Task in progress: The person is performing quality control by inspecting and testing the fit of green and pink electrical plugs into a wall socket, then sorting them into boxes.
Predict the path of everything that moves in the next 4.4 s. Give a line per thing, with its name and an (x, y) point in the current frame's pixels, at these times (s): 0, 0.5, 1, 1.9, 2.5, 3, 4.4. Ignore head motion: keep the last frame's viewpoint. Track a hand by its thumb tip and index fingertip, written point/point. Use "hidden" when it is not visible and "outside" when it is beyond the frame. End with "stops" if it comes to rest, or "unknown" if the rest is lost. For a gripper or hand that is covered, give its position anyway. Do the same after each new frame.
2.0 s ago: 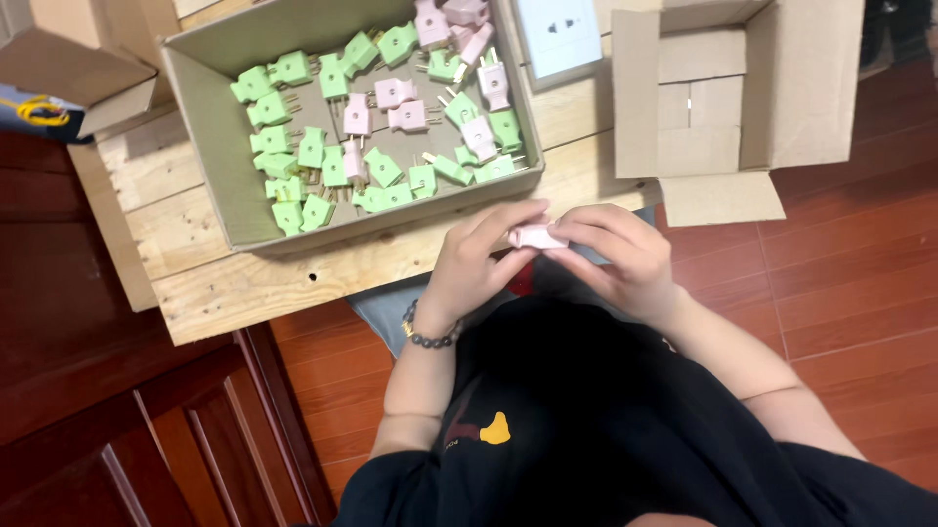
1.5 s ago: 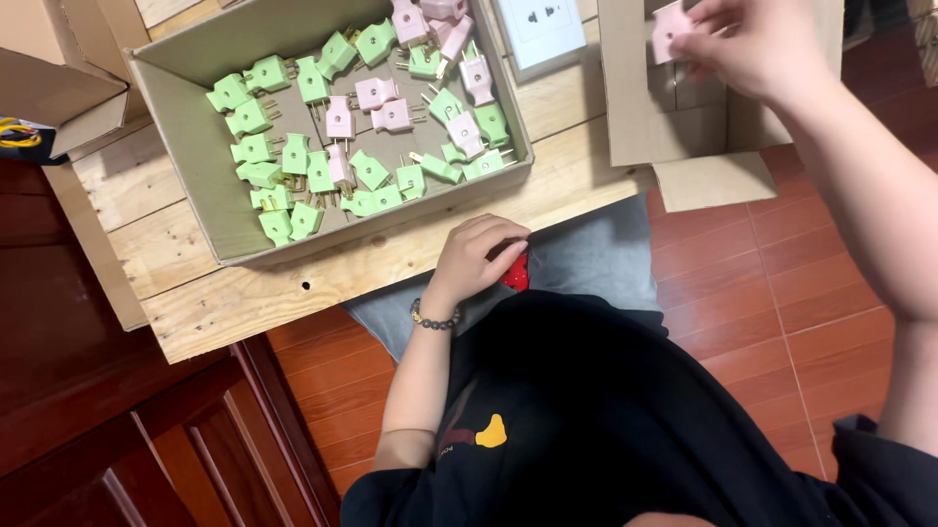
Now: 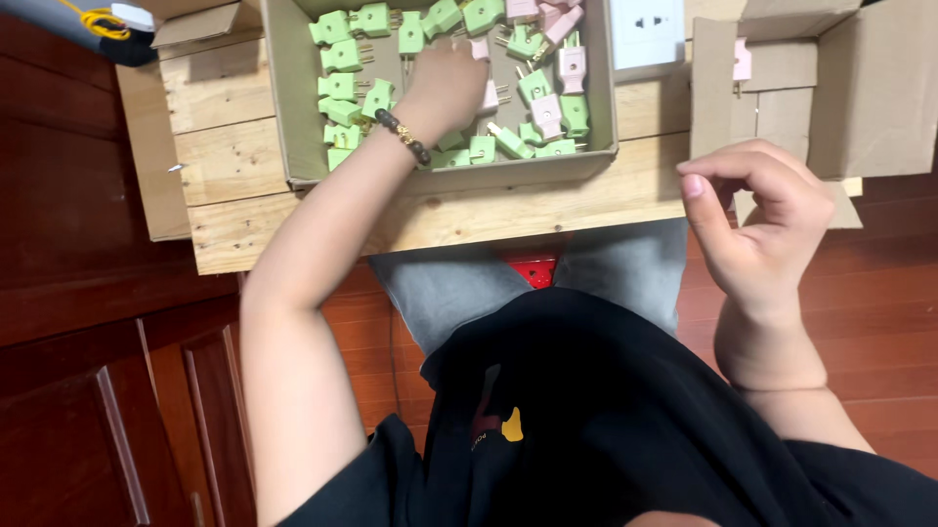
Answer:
pink electrical plug: (487, 97) (583, 51) (593, 43) (578, 49) (596, 37) (599, 52) (612, 35)
left hand: (462, 93)/(464, 90) (562, 86)/(555, 3) (567, 57)/outside (545, 24)/outside (566, 57)/outside (592, 55)/outside (592, 49)/outside
right hand: (689, 165)/(686, 176) (619, 75)/outside (613, 89)/outside (607, 86)/(619, 13) (625, 72)/outside (606, 58)/outside (627, 69)/outside

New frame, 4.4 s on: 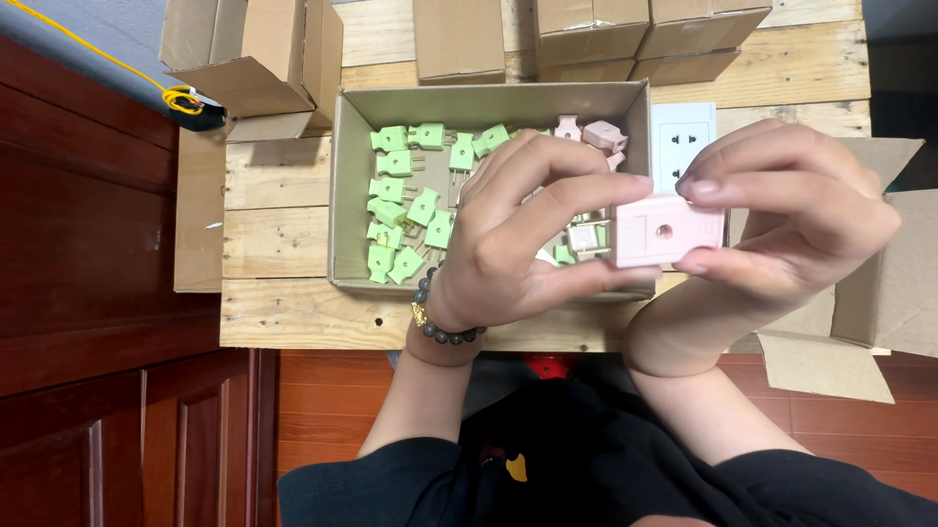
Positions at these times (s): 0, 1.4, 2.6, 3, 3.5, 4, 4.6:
pink electrical plug: (665, 231) (677, 219) (680, 233) (685, 239) (634, 239) (674, 199) (747, 131)
left hand: (656, 267)/(642, 183) (649, 253)/(645, 184) (644, 259)/(662, 171) (658, 288)/(655, 194) (664, 285)/(650, 203) (661, 240)/(652, 150) (738, 162)/(754, 96)
right hand: (678, 264)/(700, 195) (691, 250)/(737, 178) (705, 270)/(746, 223) (706, 262)/(747, 203) (657, 222)/(644, 165) (663, 234)/(639, 228) (678, 246)/(661, 210)

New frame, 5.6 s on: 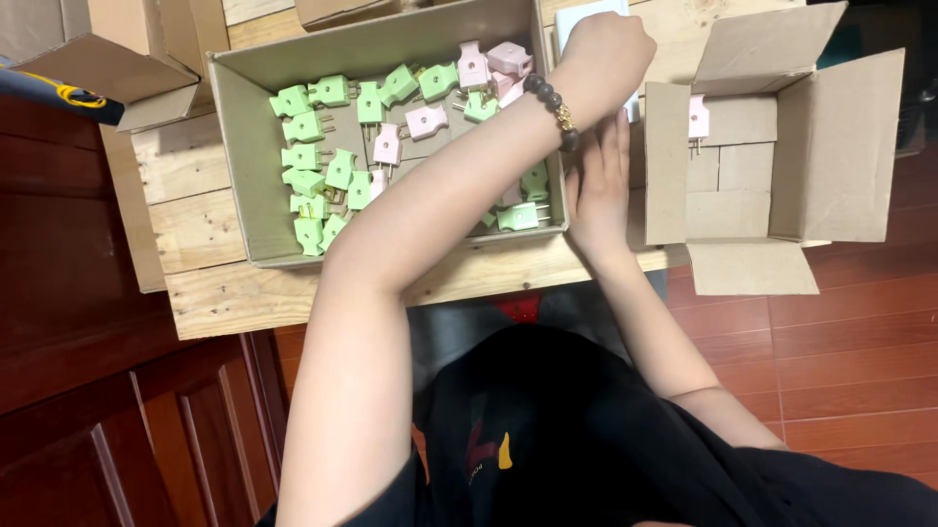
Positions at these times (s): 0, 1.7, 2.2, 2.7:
left hand: (607, 58)/(620, 75) (593, 3)/(620, 14) (581, 21)/(594, 32) (649, 93)/(624, 86)
right hand: (583, 169)/(583, 122) (569, 168)/(582, 111) (574, 182)/(583, 127) (581, 186)/(576, 144)

